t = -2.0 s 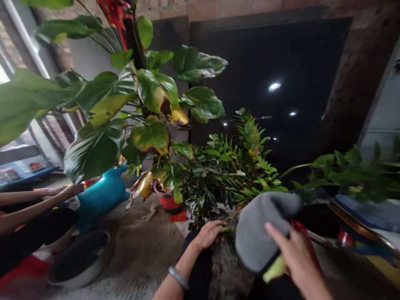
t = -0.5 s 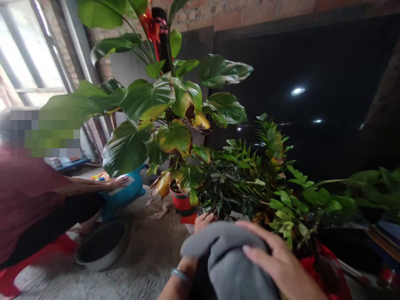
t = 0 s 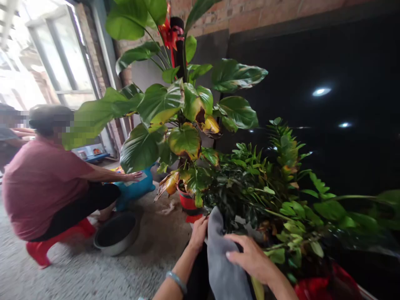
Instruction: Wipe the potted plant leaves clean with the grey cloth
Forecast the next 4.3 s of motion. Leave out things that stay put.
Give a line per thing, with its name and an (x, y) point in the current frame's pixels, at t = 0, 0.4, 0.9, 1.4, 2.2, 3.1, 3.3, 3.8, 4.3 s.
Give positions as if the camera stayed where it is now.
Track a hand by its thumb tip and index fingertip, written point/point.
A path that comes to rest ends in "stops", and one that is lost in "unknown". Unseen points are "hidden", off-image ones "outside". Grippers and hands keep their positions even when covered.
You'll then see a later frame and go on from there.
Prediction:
grey and yellow cleaning cloth: (224, 260) (249, 253) (243, 243) (246, 247) (247, 255) (242, 234) (251, 235) (243, 237) (233, 235)
left hand: (213, 218)/(214, 223) (208, 224)/(204, 223) (236, 243)/(236, 225) (249, 249)/(244, 225) (246, 267)/(249, 231) (236, 249)/(234, 220) (249, 262)/(236, 218) (250, 252)/(243, 235) (238, 243)/(231, 230)
right hand: (232, 250)/(223, 234) (256, 241)/(254, 229) (237, 254)/(243, 229) (242, 259)/(244, 234) (261, 243)/(261, 242) (253, 245)/(256, 240) (254, 248)/(257, 238) (247, 247)/(255, 237) (345, 245)/(346, 256)

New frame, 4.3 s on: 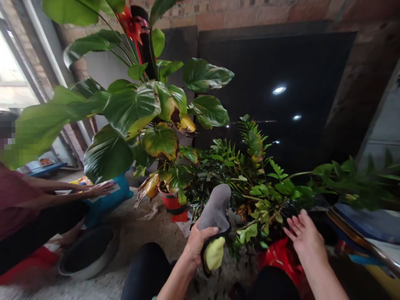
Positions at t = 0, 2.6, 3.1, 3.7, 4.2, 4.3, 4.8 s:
grey and yellow cleaning cloth: (215, 223) (231, 189) (224, 191) (227, 207) (229, 206) (229, 222) (231, 230)
left hand: (219, 229)/(213, 219) (235, 201)/(232, 193) (228, 199)/(224, 193) (229, 211)/(225, 206) (233, 219)/(229, 213) (230, 223)/(228, 220) (235, 232)/(233, 224)
right hand: (294, 211)/(295, 218) (258, 215)/(261, 216) stops

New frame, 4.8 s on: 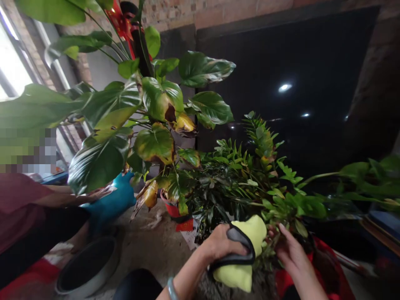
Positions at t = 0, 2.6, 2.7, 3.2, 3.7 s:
grey and yellow cleaning cloth: (242, 248) (238, 229) (234, 226) (240, 235) (244, 239)
left hand: (248, 252)/(244, 239) (222, 225)/(227, 204) (223, 220)/(224, 198) (227, 228)/(229, 214) (234, 233)/(236, 217)

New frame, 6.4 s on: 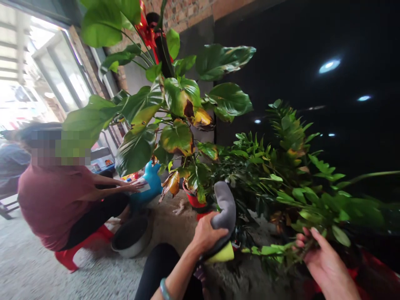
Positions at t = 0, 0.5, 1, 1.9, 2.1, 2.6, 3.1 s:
grey and yellow cleaning cloth: (224, 220) (245, 206) (246, 183) (252, 185) (274, 171) (252, 217) (248, 224)
left hand: (223, 225)/(220, 211) (241, 214)/(239, 199) (247, 196)/(243, 183) (248, 189)/(244, 173) (264, 195)/(258, 175) (247, 224)/(242, 207) (246, 232)/(234, 209)

